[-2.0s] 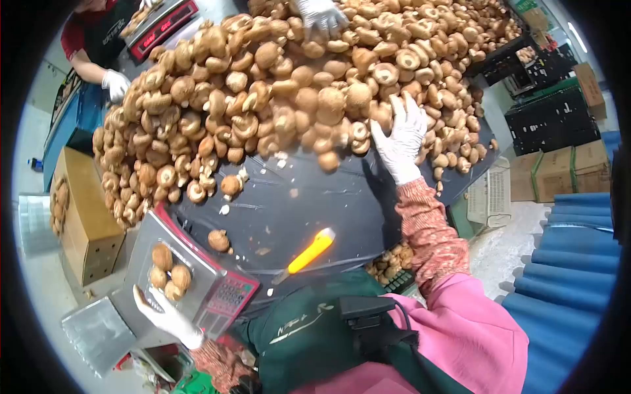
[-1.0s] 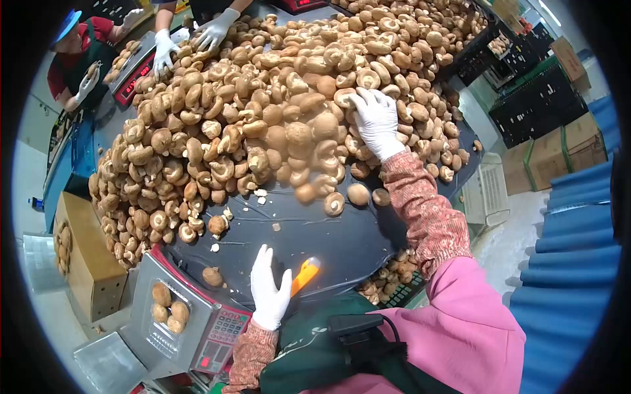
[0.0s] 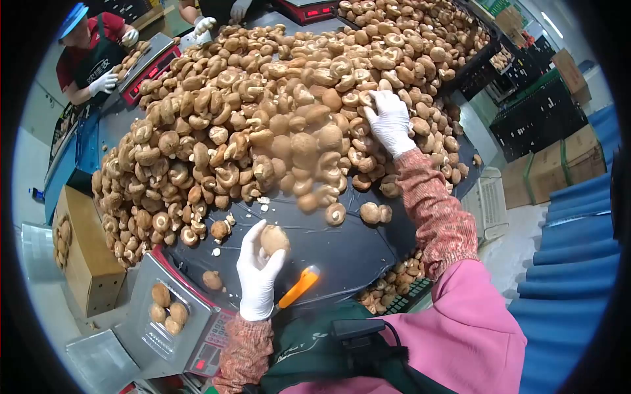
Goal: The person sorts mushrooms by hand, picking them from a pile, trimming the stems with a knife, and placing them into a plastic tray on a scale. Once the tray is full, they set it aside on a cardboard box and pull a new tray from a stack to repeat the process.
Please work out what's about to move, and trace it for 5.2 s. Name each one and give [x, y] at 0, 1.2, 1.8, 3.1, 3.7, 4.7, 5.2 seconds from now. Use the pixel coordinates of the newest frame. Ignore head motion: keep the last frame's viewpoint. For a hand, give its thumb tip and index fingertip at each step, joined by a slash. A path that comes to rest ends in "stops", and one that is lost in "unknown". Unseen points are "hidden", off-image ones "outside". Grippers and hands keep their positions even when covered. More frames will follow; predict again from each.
brown shiitake mushroom: [274, 239] [164, 337] [152, 320] [161, 339] stops
brown shiitake mushroom: [370, 98] [148, 321] hidden [148, 318] stops
large brown shiitake mushroom: hidden hidden [383, 94] [266, 213] [222, 271] [162, 359] [163, 338]
large brown shiitake mushroom: hidden hidden hidden [391, 75] [282, 176] [149, 335] [147, 333]
left hand: [283, 251]/[263, 222] [171, 337]/[149, 337] [158, 329]/[142, 322] [287, 228]/[248, 196] [236, 282]/[195, 262] [168, 362]/[153, 368] [171, 349]/[158, 349]
right hand: [365, 108]/[371, 90] [156, 327]/[139, 310] [369, 103]/[386, 92] [390, 80]/[399, 69] [306, 173]/[259, 178] [149, 337]/[139, 334] [152, 281]/[143, 267]

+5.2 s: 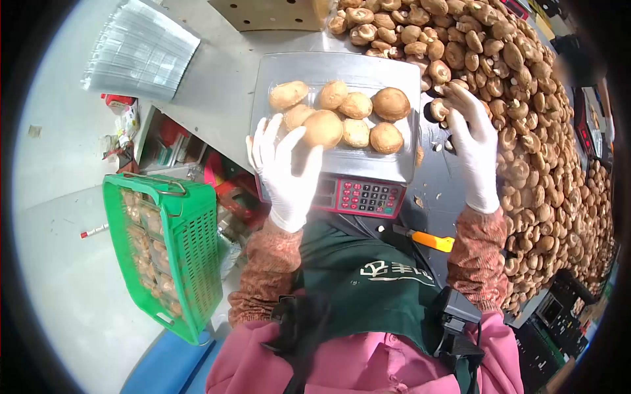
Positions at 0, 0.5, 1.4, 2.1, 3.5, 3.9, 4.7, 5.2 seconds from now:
clear plastic tray: [337, 118] [337, 118] [337, 118] [337, 118] [337, 118] [337, 118] [317, 73] outside
round shiitake mushroom: [494, 238] [494, 238] [494, 239] [460, 240] [379, 118] [374, 117] hidden hidden
left hand: [313, 148]/[302, 129] [228, 116]/[221, 98] [336, 117]/[326, 77] [455, 254]/[479, 226] [373, 131]/[375, 89] [183, 136]/[180, 120] [244, 83]/[246, 71] outside
right hand: [451, 111]/[451, 88] [524, 203]/[525, 190] [493, 246]/[505, 244] [478, 247]/[459, 220] [462, 188]/[455, 174] [461, 183]/[452, 169] [392, 89]/[394, 85] outside

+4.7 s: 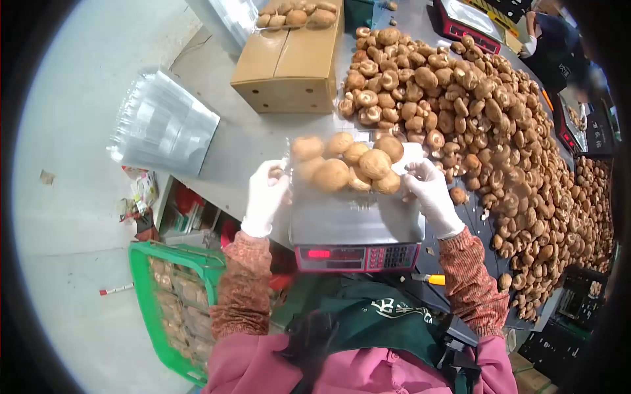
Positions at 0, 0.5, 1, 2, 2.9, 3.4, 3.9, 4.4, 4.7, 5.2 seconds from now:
clear plastic tray: [345, 164] [290, 51] [297, 26] stops
clear plastic tray: hidden hidden hidden [205, 142] [385, 206] stops
pale shiitake mushroom: hidden hidden hidden [519, 301] [530, 290] [530, 279] [495, 245] [401, 206] [401, 207] [418, 223]
small round shiitake mushroom: [505, 282] [505, 282] [505, 282] [505, 282] [507, 291] [494, 290] [492, 261] [416, 205] [425, 206] [430, 215]
left hand: [288, 176]/[286, 164] [242, 61]/[238, 56] [228, 49]/[205, 36] [193, 127]/[191, 124] [495, 273]/[506, 264] [518, 267]/[516, 261] [469, 221]/[474, 215] [388, 197]/[387, 181] [386, 203]/[383, 187] [406, 221]/[405, 191]
right hand: [405, 174]/[405, 169] [336, 49]/[339, 49] [345, 37]/[347, 36] [479, 285]/[477, 275] [523, 289]/[516, 281] [513, 266]/[502, 264] [497, 269]/[496, 246] [415, 213]/[425, 189] [439, 216]/[444, 198] [482, 272]/[487, 262]

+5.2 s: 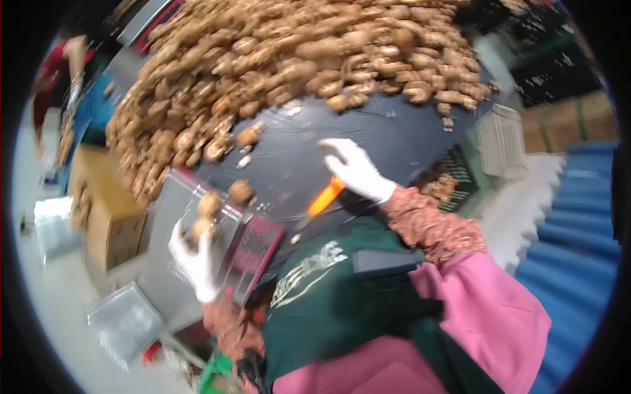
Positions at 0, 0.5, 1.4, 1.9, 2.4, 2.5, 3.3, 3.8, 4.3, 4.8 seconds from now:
large round shiitake mushroom: [417, 92] [413, 92] [277, 191] [267, 193] [187, 220] stops
brown shiitake mushroom: hidden hidden hidden hidden hidden hidden [276, 79] [180, 225] [179, 250] [183, 253]
left hand: [205, 234]/[181, 223] [200, 237]/[176, 226] [294, 210]/[250, 188] [276, 215]/[234, 195] [198, 216]/[178, 221] [197, 216]/[180, 223] [186, 232]/[163, 232] [198, 224]/[164, 223] [187, 245]/[170, 249] [170, 266]/[153, 269]
right hand: [329, 159]/[325, 145] [412, 96]/[420, 96] [308, 207]/[300, 181] [294, 206]/[284, 168] [295, 174]/[283, 159] [308, 161]/[298, 147] [289, 73]/[282, 84] [235, 162]/[229, 168] [332, 79]/[332, 68] [328, 44]/[328, 35]

